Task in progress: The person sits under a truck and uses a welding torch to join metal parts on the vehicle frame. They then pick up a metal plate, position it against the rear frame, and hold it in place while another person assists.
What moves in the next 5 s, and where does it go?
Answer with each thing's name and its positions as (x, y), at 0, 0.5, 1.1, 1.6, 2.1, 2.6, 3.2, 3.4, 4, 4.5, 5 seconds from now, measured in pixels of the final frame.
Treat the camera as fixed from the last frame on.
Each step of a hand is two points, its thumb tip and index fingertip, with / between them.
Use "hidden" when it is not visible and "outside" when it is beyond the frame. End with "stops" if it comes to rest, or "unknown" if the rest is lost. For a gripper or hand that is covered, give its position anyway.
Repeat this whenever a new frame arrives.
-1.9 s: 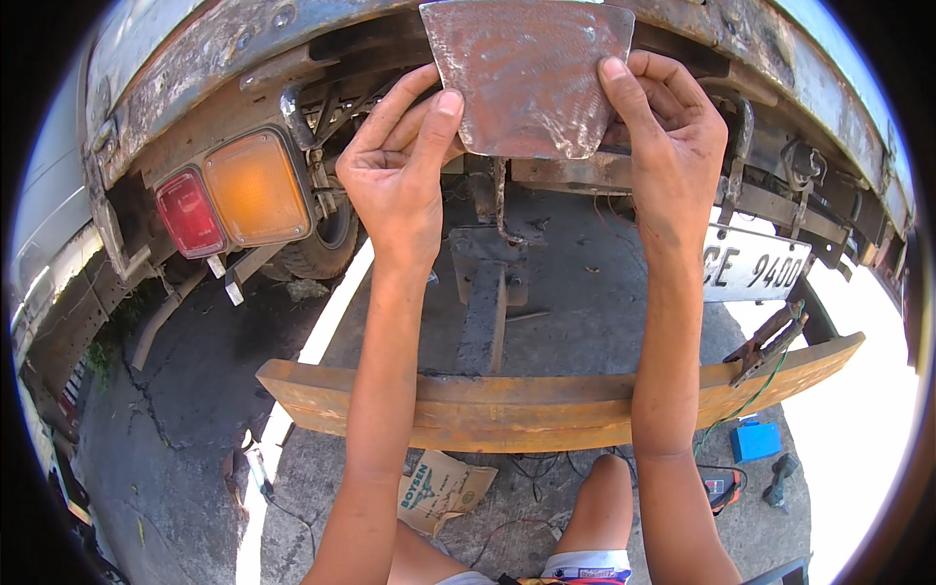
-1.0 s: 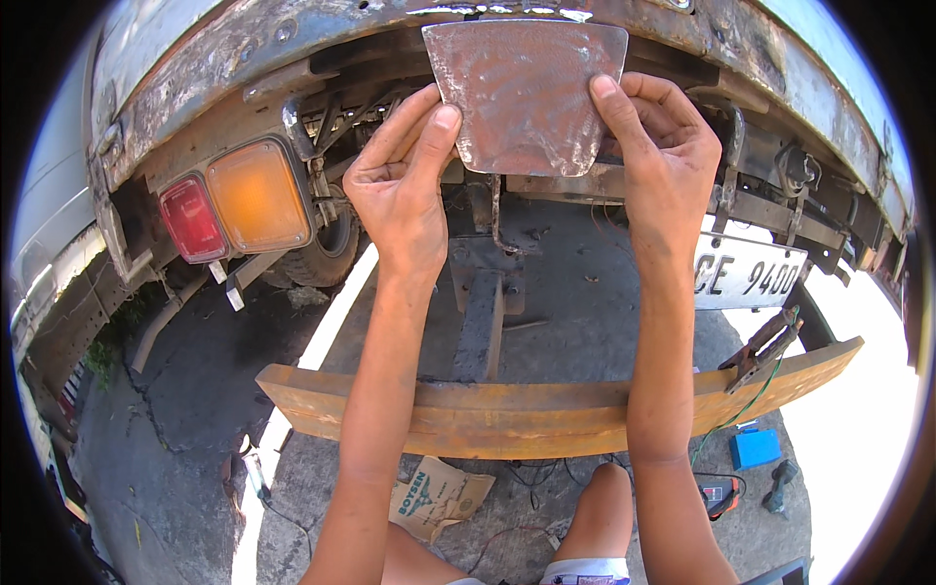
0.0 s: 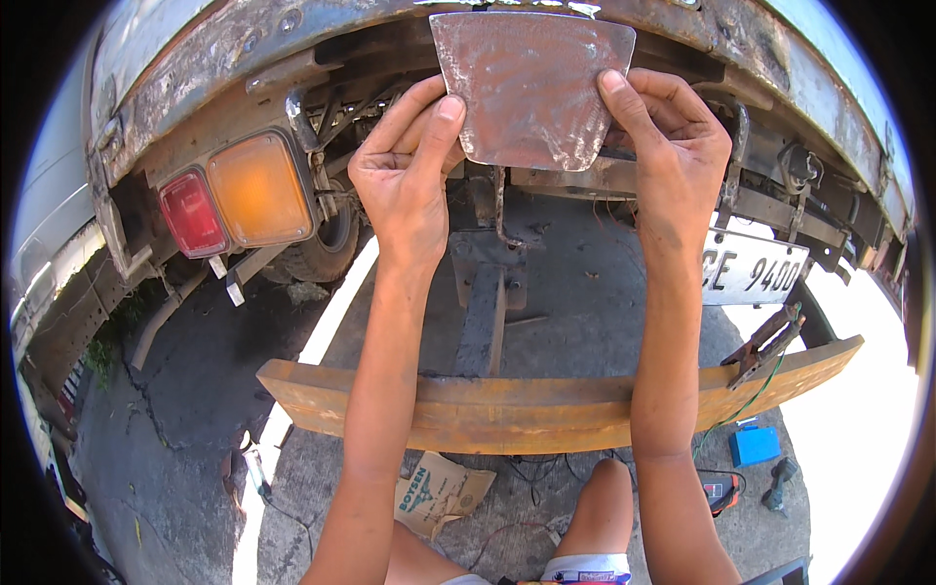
rusty brown metal plate: (532, 89) (517, 83) (443, 77) (389, 105) (541, 91) (522, 79) (520, 80) (522, 80) (556, 175) (527, 189) (522, 172)
left hand: (452, 106)/(440, 78) (430, 107)/(415, 81) (510, 262)/(386, 94) (285, 219)/(374, 95) (475, 137)/(477, 132) (478, 117)/(458, 107) (479, 115)/(470, 110) (480, 118)/(471, 113) (501, 202)/(459, 202) (523, 183)/(475, 212) (533, 174)/(474, 199)
right hand: (608, 78)/(610, 84) (596, 78)/(601, 86) (481, 234)/(577, 183) (491, 130)/(554, 69) (621, 85)/(620, 84) (592, 66)/(602, 65) (589, 62)/(598, 63) (587, 69)/(600, 80) (602, 158)/(628, 178) (610, 221)/(619, 263) unknown

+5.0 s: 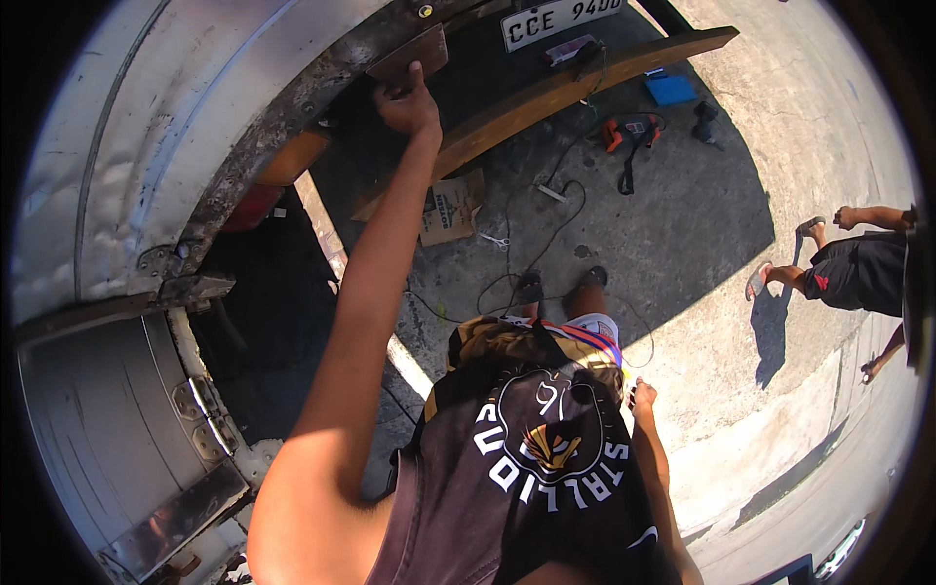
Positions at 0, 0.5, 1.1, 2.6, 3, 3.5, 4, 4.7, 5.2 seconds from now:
rusty brown metal plate: (409, 57) (402, 58) (421, 53) (411, 65) (413, 68) (413, 65) (413, 69) (404, 68) (404, 76)
left hand: (419, 61)/(394, 78) (405, 66)/(391, 79) (414, 63)/(403, 81) (413, 70)/(392, 77) (413, 74)/(396, 86) (429, 51)/(393, 87) (440, 52)/(391, 93) (438, 51)/(388, 82) (433, 60)/(390, 89)
right hand: (638, 372)/(635, 381) (627, 361)/(627, 363) (554, 128)/(557, 122) (439, 60)/(451, 51) (439, 62)/(451, 56) (440, 60)/(448, 55) (467, 73)/(468, 65) (711, 241)/(715, 241) (645, 196)/(643, 196)

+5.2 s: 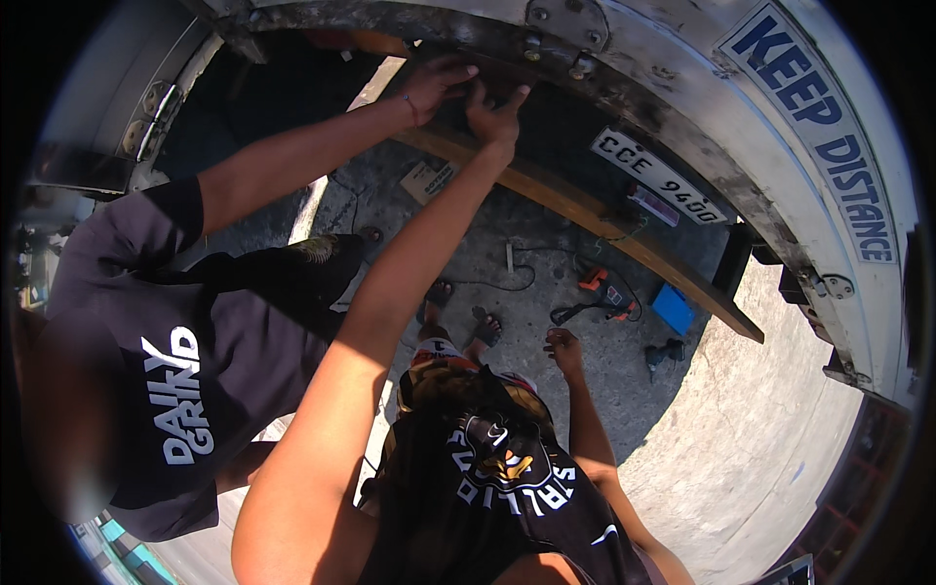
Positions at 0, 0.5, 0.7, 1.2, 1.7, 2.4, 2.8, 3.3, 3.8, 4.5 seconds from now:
rusty brown metal plate: (500, 78) (495, 79) (494, 79) (496, 78) (489, 79) (485, 64) (478, 55) (469, 44) (485, 37) (488, 49)
left hand: (527, 90)/(484, 74) (525, 86)/(485, 71) (523, 87)/(478, 74) (525, 89)/(476, 74) (513, 90)/(467, 76) (509, 50)/(459, 43) (513, 58)/(431, 27) (501, 50)/(426, 22) (508, 44)/(470, 47) (512, 45)/(458, 34)
right hand: (548, 334)/(548, 333) (547, 389)/(548, 391) (544, 369)/(545, 371) (545, 346)/(546, 346) (564, 269)/(563, 265) (527, 170)/(545, 155) (524, 167)/(547, 158) (522, 165)/(545, 159) (526, 168)/(545, 161) (497, 78)/(517, 71)

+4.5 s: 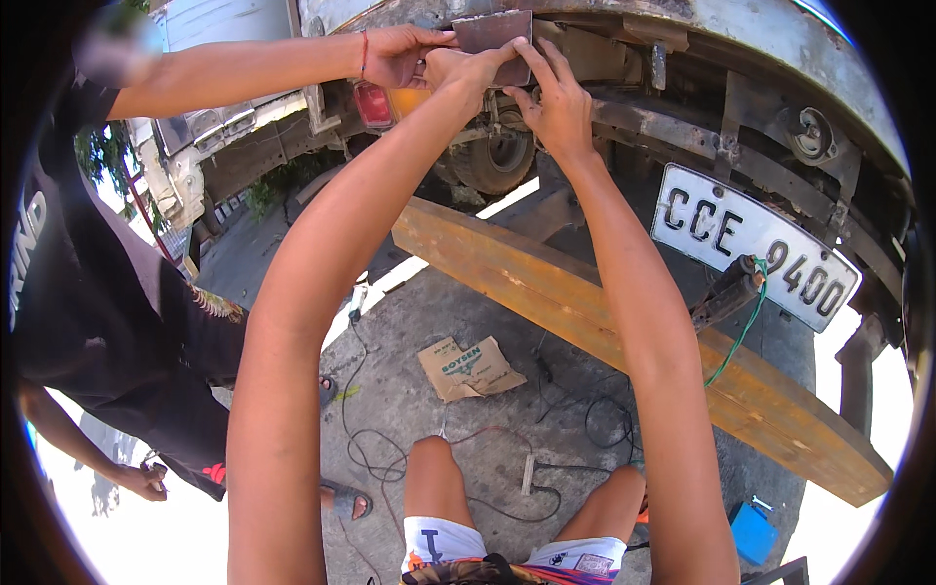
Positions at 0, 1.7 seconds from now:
left hand: (520, 42)/(473, 58) (499, 58)/(504, 56)
right hand: (510, 93)/(518, 41) (525, 190)/(551, 154)

